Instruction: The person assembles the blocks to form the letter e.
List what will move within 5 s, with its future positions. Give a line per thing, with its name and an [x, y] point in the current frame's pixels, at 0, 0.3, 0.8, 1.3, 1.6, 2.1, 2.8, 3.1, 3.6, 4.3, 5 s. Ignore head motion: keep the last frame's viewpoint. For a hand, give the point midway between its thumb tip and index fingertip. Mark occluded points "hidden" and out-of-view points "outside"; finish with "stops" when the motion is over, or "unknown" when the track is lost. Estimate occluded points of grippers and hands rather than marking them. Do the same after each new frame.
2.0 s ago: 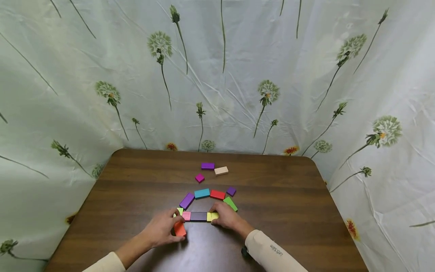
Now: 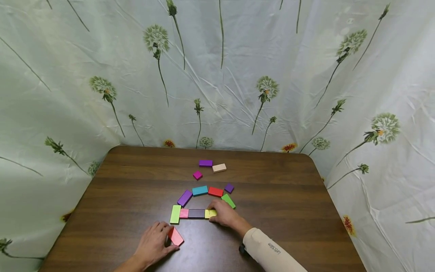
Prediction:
right hand: [206, 217] [206, 217] [206, 217] [206, 218] [206, 218] [206, 218] [206, 218] [206, 218] [206, 218] [208, 203] [216, 174]

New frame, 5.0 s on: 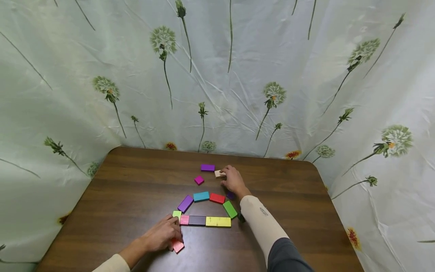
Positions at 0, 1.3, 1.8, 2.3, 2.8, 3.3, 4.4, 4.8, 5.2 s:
beige rectangular block: [220, 173] [218, 182] [215, 205] [204, 231] [195, 247] [192, 252] [190, 254] stops
right hand: [219, 179] [216, 183] [212, 207] [202, 234] [191, 250] [189, 256] [186, 258] stops

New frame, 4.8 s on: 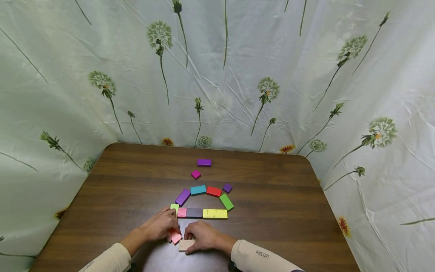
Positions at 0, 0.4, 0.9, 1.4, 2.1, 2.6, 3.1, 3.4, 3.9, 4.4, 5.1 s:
purple rectangular block: [204, 162] [204, 162] [204, 162] [204, 162] [204, 162] [201, 162] [204, 163] [208, 168] [214, 191] [213, 222] [209, 243]
right hand: [184, 250] [183, 250] [183, 249] [195, 212] [202, 167] [199, 164] [203, 165] [206, 169] [211, 194] [209, 224] [206, 247]

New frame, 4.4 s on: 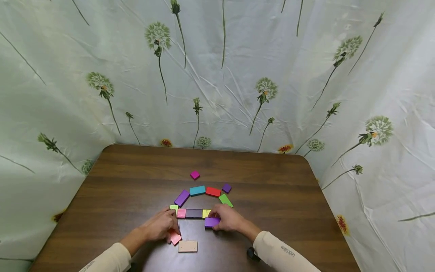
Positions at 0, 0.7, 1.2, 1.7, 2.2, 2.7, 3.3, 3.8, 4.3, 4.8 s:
purple rectangular block: [212, 222] [208, 243] [206, 246] stops
right hand: [209, 225] [205, 247] [203, 251] [202, 251] [202, 251] [202, 250] [215, 209] [224, 192] stops

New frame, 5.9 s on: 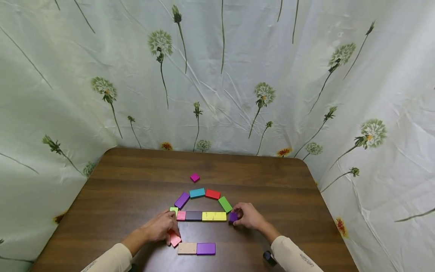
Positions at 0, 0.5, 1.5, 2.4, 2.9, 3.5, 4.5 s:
small dark purple square block: [233, 217] [227, 239] [221, 248] stops
right hand: [231, 221] [225, 243] [219, 253] [217, 252] [208, 216] [193, 187] [190, 180]

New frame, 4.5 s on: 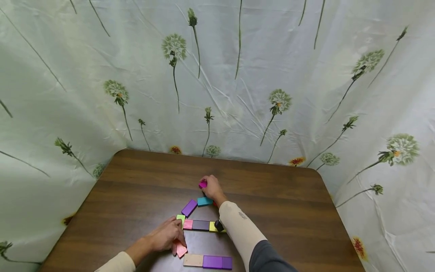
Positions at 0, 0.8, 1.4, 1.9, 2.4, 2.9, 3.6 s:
small magenta square block: [203, 184] [219, 201] [233, 221] [239, 245] [239, 258] stops
right hand: [199, 186] [214, 203] [230, 224] [236, 247] [236, 261] [235, 265] [233, 263]

